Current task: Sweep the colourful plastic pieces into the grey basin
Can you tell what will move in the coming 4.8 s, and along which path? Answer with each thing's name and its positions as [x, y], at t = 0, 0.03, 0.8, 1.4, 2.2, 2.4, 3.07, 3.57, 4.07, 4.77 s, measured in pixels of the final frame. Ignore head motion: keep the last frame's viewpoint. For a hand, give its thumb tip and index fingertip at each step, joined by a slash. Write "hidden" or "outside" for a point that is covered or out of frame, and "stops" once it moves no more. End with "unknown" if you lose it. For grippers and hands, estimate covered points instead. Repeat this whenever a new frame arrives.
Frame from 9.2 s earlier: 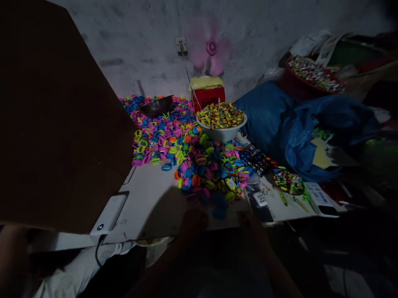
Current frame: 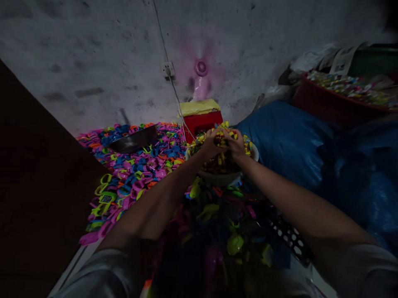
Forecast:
first handful of small yellow pieces: [224, 137] [224, 137] [269, 270] [245, 264] hidden hidden hidden hidden hidden hidden
second handful of small yellow pieces: hidden hidden hidden hidden hidden hidden [209, 141] [208, 136] [226, 143] [261, 258]
left hand: [225, 149]/[223, 131] [226, 148]/[224, 130] [267, 293]/[270, 256] [243, 288]/[241, 243] [204, 143]/[195, 136] [206, 143]/[196, 135] [211, 146]/[207, 131] [213, 140]/[208, 128] [231, 150]/[224, 124] outside/[262, 247]
right hand: [227, 129]/[226, 131] [227, 129]/[226, 131] [267, 261]/[269, 255] [263, 290]/[252, 269] [230, 128]/[231, 129] [223, 125]/[225, 128] [203, 133]/[207, 136] [207, 128]/[206, 132] unknown

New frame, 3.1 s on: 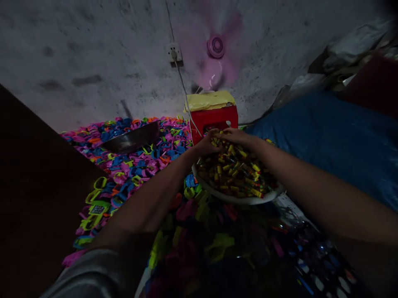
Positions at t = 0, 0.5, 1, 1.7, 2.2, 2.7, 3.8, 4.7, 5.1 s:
second handful of small yellow pieces: [222, 142] [222, 137] [257, 157] outside outside outside outside stops
left hand: [225, 151]/[220, 130] [229, 145]/[222, 127] [274, 177]/[256, 128] outside outside outside outside outside outside
right hand: [216, 134]/[219, 137] [222, 128]/[219, 133] unknown

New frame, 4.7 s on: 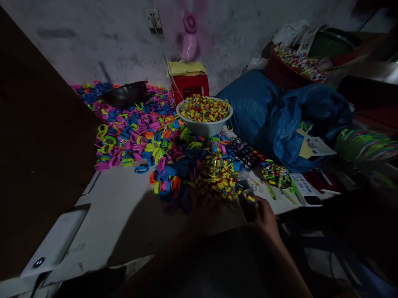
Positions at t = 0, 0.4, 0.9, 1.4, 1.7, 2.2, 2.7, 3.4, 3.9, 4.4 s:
blue plastic toy shell: hidden hidden hidden hidden hidden hidden [185, 233] [187, 240] [186, 243] [188, 256]
left hand: [216, 218]/[223, 208] [212, 218]/[218, 206] [216, 222]/[219, 208] [186, 212]/[190, 199] [177, 209]/[178, 196] [184, 200]/[183, 198] [191, 248]/[192, 223] [198, 253]/[197, 222] [196, 254]/[196, 219] [197, 266]/[200, 248]
right hand: [253, 204]/[251, 200] [233, 198]/[232, 190] [225, 205]/[222, 198] [230, 205]/[231, 194] [228, 211]/[228, 198] [224, 227]/[220, 212] [203, 232]/[197, 226] [206, 239]/[200, 238] [205, 241]/[199, 240] [201, 260]/[201, 262]

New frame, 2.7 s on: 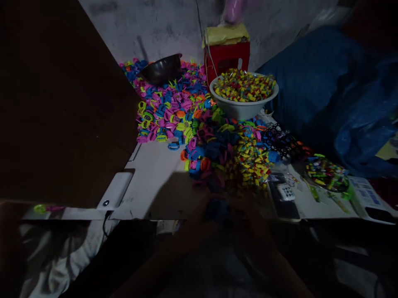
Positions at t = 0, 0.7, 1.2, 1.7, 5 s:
blue plastic toy shell: [216, 209] [217, 215] [216, 217] [214, 227] [154, 186]
left hand: [223, 223]/[223, 201] [227, 229]/[226, 201] [225, 229]/[225, 198] [224, 239]/[226, 224] [162, 195]/[164, 180]
right hand: [235, 212]/[228, 205] [238, 220]/[232, 217] [236, 221]/[230, 218] [228, 235]/[227, 236] unknown

